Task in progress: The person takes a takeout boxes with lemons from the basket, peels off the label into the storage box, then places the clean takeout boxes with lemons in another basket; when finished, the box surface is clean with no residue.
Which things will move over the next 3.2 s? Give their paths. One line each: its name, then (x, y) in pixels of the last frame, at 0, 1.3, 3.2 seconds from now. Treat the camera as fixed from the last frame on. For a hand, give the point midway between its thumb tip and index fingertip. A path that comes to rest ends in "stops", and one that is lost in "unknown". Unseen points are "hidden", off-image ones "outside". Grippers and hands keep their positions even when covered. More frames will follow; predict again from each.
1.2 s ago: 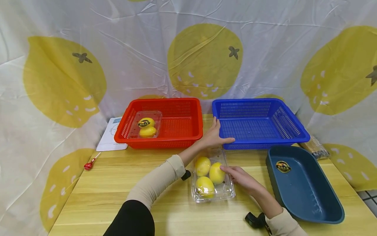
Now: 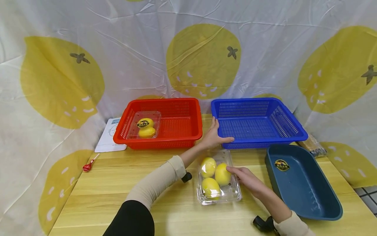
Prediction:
clear plastic box with three lemons: (217, 177) (257, 156) (269, 116)
right hand: (222, 171) (264, 149) (273, 109)

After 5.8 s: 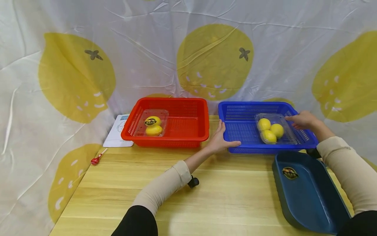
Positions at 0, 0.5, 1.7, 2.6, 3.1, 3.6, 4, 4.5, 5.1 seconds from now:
right hand: (288, 119) (283, 121) (253, 121) (211, 129) (201, 134) (198, 139) (196, 137) (194, 133) (187, 122)

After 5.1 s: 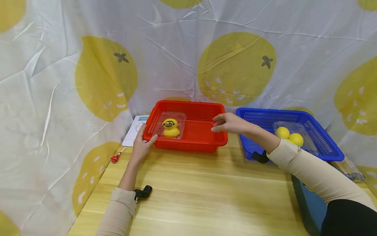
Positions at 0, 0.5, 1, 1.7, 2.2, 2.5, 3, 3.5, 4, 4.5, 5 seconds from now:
clear plastic box with two lemons: (170, 126) (170, 126) (170, 126) (170, 126) (170, 127) (172, 124) (172, 123) (171, 124) (173, 124) (174, 121) (178, 120)
black and gold label sticker: (168, 124) (168, 124) (168, 124) (168, 124) (169, 124) (169, 121) (167, 119) (167, 121) (168, 121) (169, 117) (174, 115)
right hand: (208, 125) (192, 124) (181, 127) (177, 124) (176, 129) (175, 125) (173, 119) (173, 120) (174, 118) (175, 116) (181, 112)

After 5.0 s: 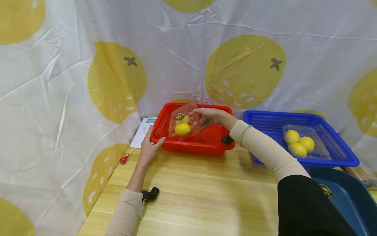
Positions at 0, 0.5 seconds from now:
clear plastic box with two lemons: (185, 122) (196, 120)
black and gold label sticker: (181, 117) (192, 113)
right hand: (188, 114) (200, 111)

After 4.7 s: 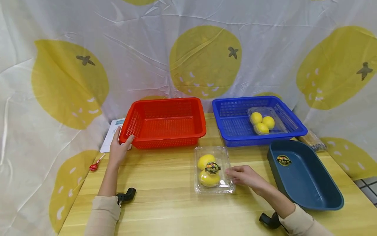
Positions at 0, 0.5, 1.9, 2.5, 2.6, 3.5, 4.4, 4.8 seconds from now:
left hand: (120, 131) (110, 144) (195, 161) stops
right hand: (223, 172) (223, 172) (223, 169) (223, 167) (224, 164) (208, 165) stops

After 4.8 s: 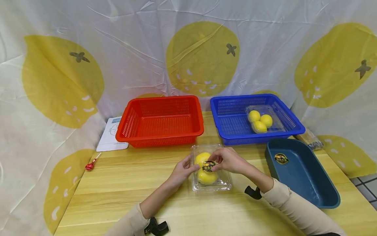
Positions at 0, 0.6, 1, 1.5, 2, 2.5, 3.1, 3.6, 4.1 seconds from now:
right hand: (206, 167) (205, 164) (205, 164) (206, 164) (206, 163) (207, 163) (207, 162) (208, 162) (209, 159)

